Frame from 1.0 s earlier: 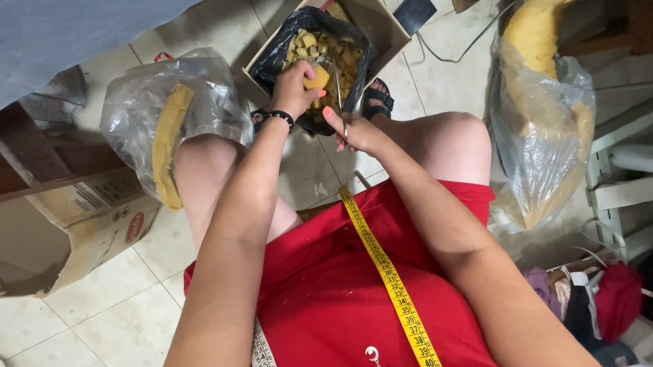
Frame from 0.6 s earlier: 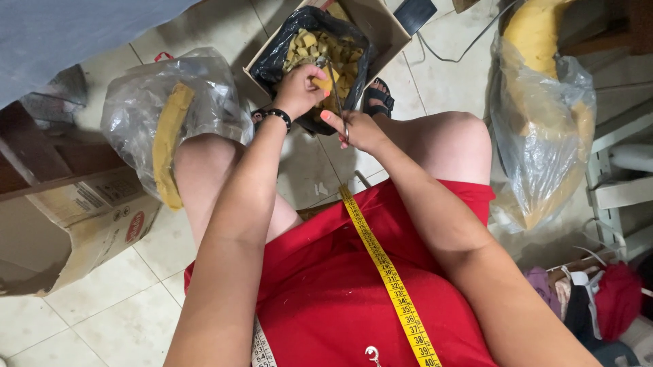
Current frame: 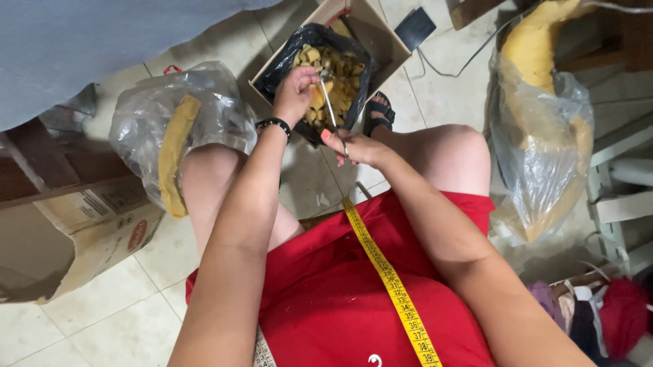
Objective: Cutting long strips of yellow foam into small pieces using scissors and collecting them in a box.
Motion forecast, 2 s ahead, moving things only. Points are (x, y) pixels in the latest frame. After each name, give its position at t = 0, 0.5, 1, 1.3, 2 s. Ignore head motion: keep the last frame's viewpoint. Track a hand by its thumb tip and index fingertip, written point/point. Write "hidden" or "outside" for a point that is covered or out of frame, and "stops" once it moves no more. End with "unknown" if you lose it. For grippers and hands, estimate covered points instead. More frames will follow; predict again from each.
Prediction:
metal scissors: (333, 119) (336, 118) (328, 118) (330, 114) (347, 106)
left hand: (309, 92)/(316, 72) (309, 91)/(309, 71) (314, 88)/(308, 70) (318, 96)/(316, 78) (311, 91)/(305, 83)
right hand: (322, 132)/(329, 148) (320, 132)/(343, 150) (316, 131)/(323, 149) (316, 126)/(333, 152) (329, 123)/(343, 132)

